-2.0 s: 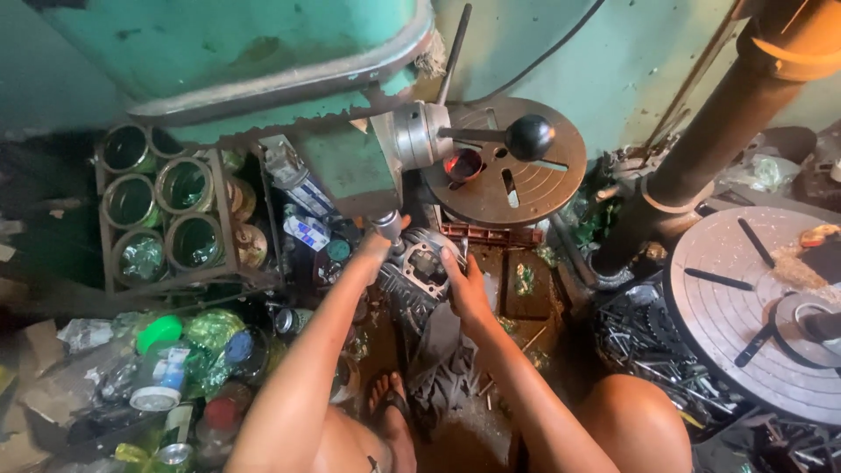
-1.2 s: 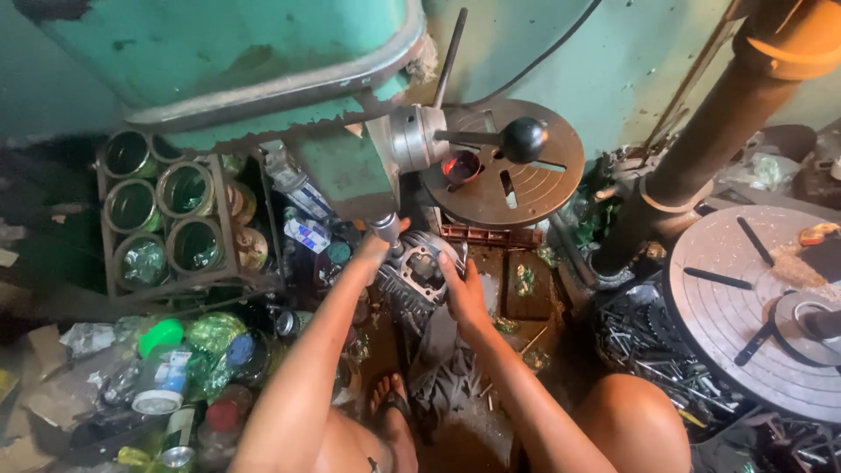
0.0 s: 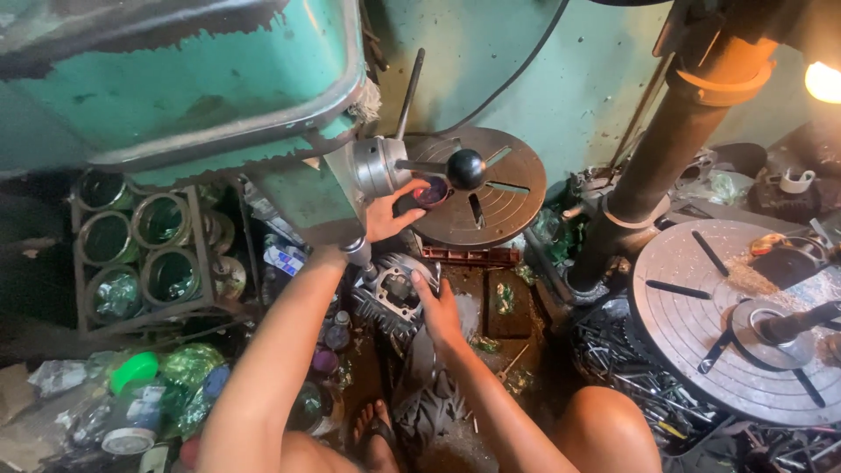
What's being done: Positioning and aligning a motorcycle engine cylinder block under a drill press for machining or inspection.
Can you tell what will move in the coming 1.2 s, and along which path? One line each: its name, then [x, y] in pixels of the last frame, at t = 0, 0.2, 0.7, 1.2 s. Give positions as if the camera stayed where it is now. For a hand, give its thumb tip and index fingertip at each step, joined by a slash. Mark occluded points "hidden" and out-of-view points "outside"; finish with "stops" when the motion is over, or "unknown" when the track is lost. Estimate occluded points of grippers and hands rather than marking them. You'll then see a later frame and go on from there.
left hand: [427, 213]/[429, 180] [373, 229]/[366, 233] [348, 277]/[358, 287] [354, 258]/[356, 285]

